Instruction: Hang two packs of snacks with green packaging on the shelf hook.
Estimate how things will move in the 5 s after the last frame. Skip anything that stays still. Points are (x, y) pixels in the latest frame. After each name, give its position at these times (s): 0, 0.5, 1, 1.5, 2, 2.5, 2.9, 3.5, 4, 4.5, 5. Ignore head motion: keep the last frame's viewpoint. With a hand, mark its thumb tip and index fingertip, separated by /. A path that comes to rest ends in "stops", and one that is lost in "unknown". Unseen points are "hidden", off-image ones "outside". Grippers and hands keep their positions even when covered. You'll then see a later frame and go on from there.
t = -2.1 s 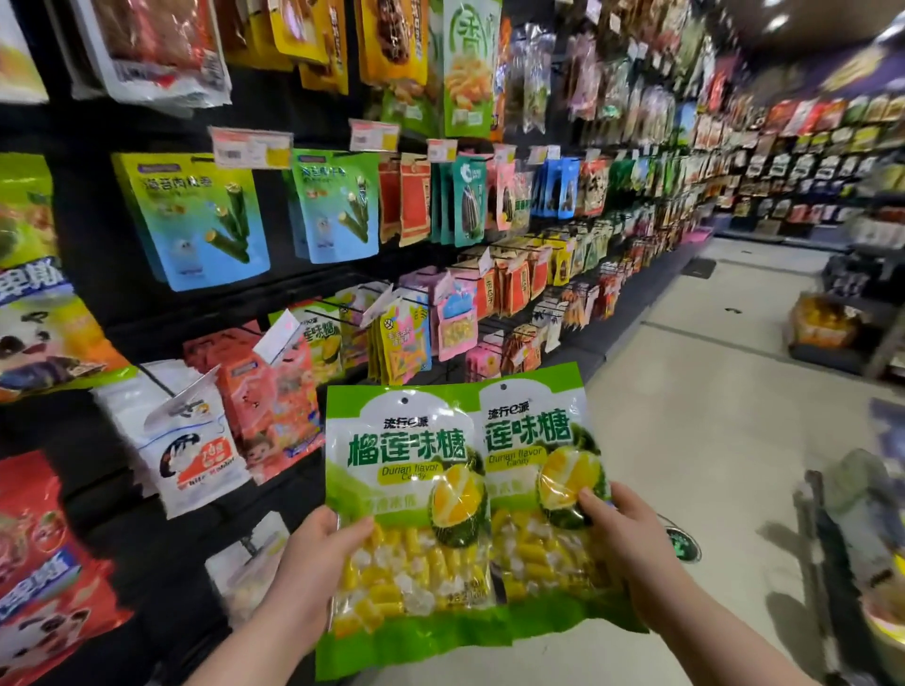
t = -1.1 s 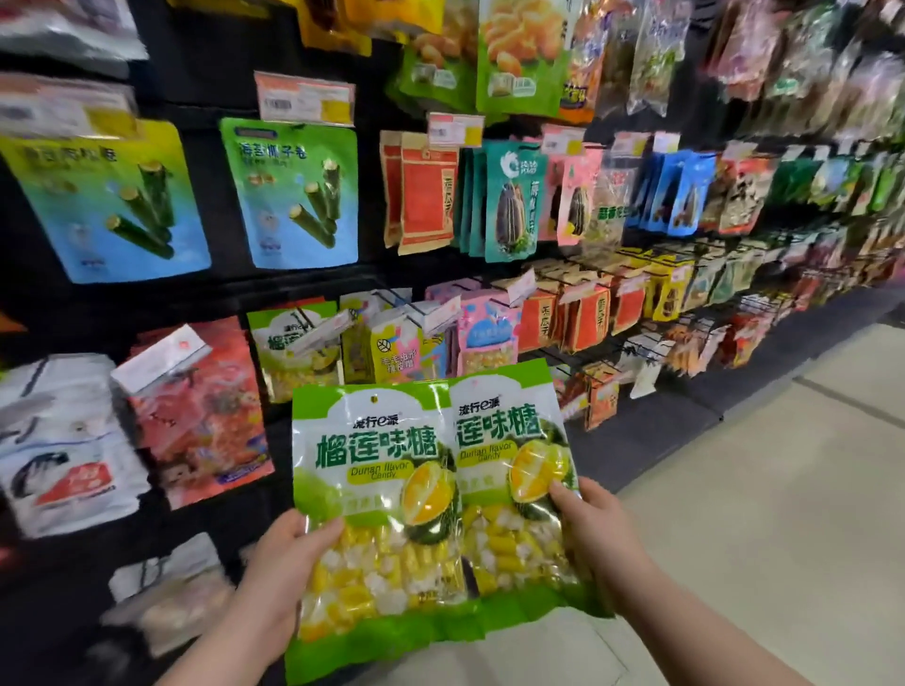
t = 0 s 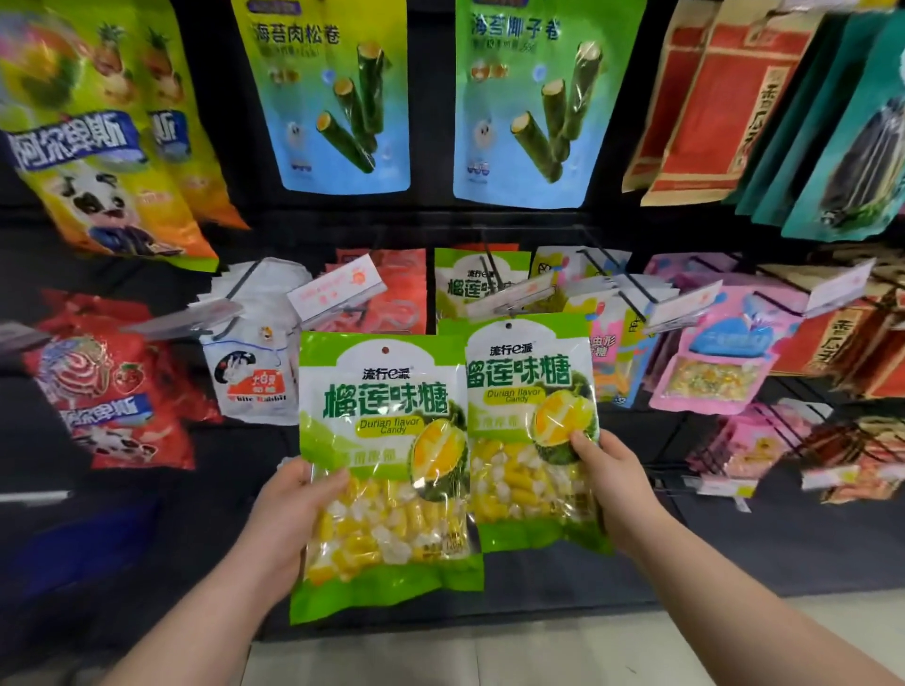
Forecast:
green durian candy pack: (523, 431) (529, 424) (510, 386) (495, 339) (480, 308) (480, 308) (480, 308) hidden hidden hidden hidden
green durian candy pack: (386, 472) (401, 453) (413, 452) (448, 440) (496, 429) (503, 411) (503, 404) (491, 345) (490, 333) stops
left hand: (349, 473)/(345, 476) (364, 459)/(356, 464) (377, 463)/(372, 466) (436, 463)/(414, 452) (459, 460)/(459, 447) (471, 429)/(455, 435) (477, 410)/(456, 419) (466, 355)/(443, 345) (467, 357)/(435, 341) (493, 383)/(473, 335) (502, 391)/(470, 325)
right hand: (569, 431)/(558, 434) (564, 425)/(553, 428) (542, 390)/(533, 394) (524, 370)/(520, 373) (539, 457)/(532, 439) (537, 420)/(542, 409) (543, 413)/(542, 400) (522, 351)/(526, 347) (518, 352)/(529, 347) (531, 389)/(534, 349) (545, 393)/(549, 341)

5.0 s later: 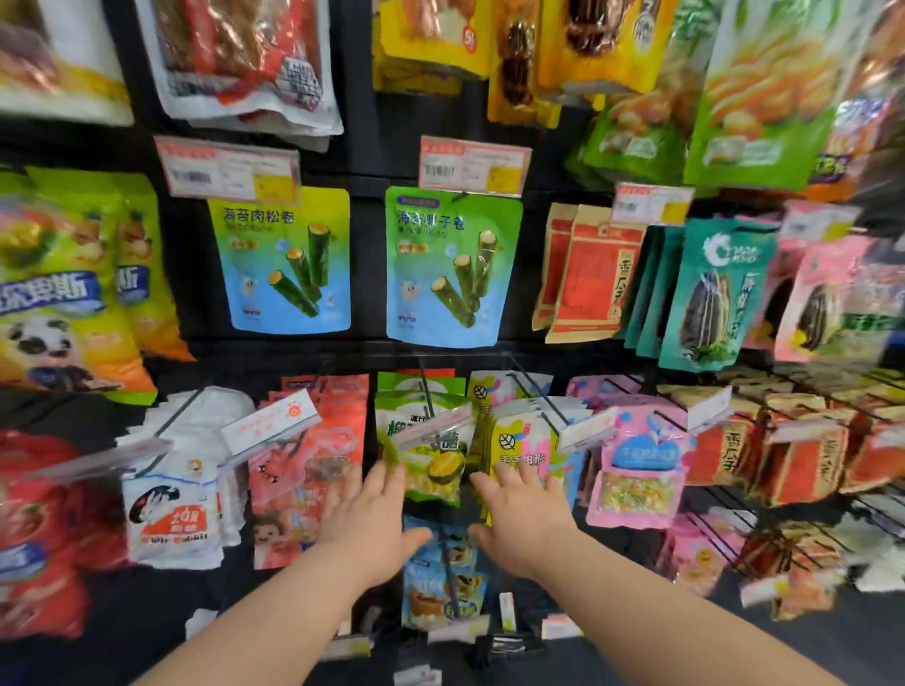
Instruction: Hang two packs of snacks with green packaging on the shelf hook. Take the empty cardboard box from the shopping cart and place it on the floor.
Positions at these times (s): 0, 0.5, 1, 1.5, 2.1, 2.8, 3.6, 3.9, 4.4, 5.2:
left hand: (428, 518)/(400, 451) (402, 615)/(336, 507) outside unknown
right hand: (470, 518)/(474, 464) (474, 613)/(465, 524) outside unknown

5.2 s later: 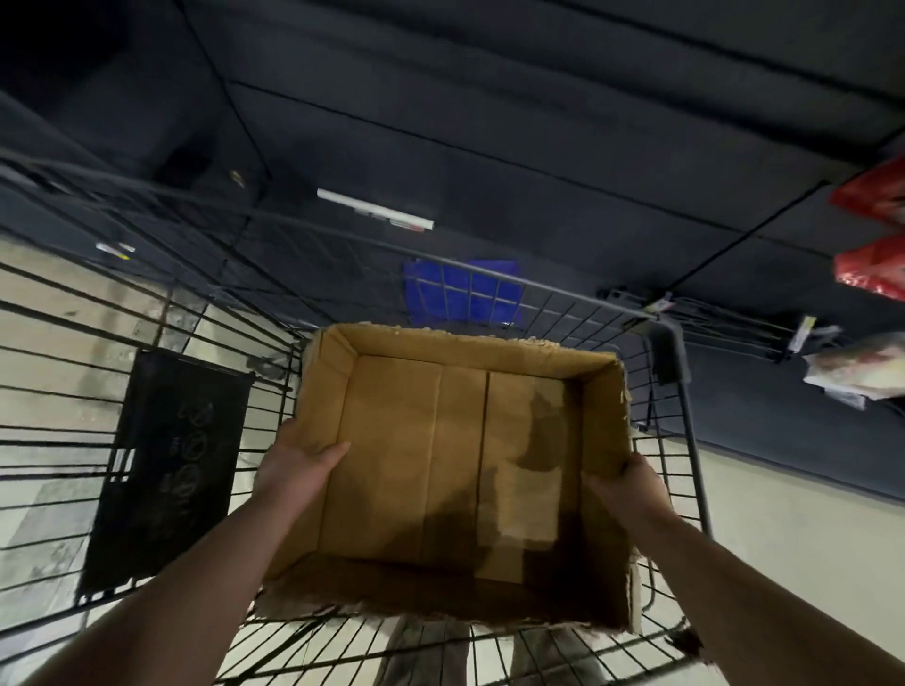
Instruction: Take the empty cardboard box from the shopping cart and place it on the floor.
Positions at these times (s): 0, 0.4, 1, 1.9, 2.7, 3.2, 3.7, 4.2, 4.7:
open brown cardboard box: (460, 474) (479, 450) (864, 570) outside outside outside outside outside outside
left hand: (351, 435)/(303, 417) (329, 406)/(273, 372) (754, 428)/(647, 353) outside outside outside outside outside outside
right hand: (582, 474)/(603, 465) (655, 454)/(691, 431) outside unknown

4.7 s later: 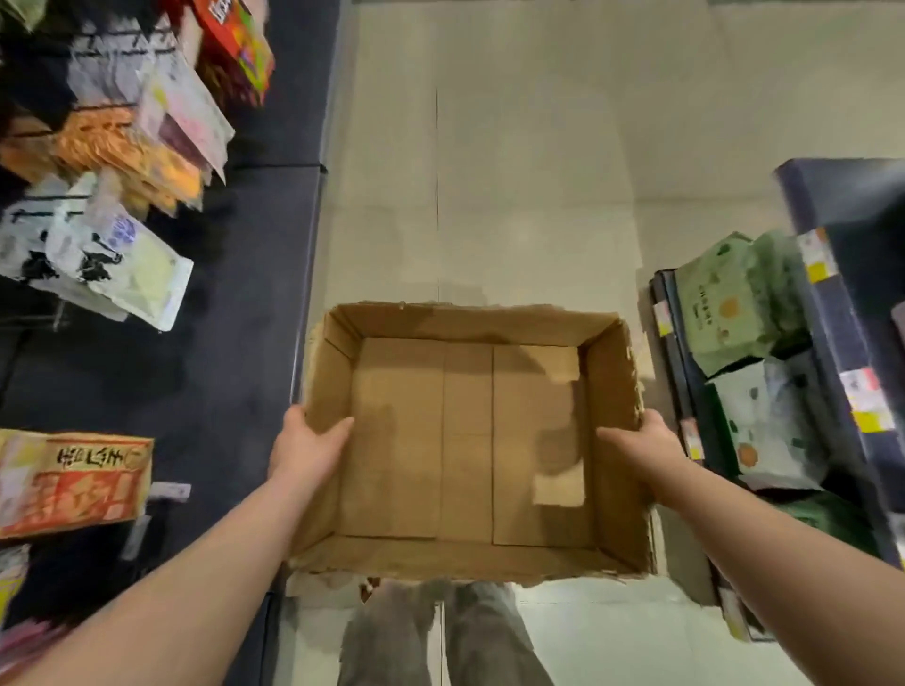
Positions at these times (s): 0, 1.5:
open brown cardboard box: (471, 443) (444, 434)
left hand: (350, 410)/(307, 404) (388, 433)/(366, 421)
right hand: (597, 426)/(628, 412) (502, 447)/(522, 436)

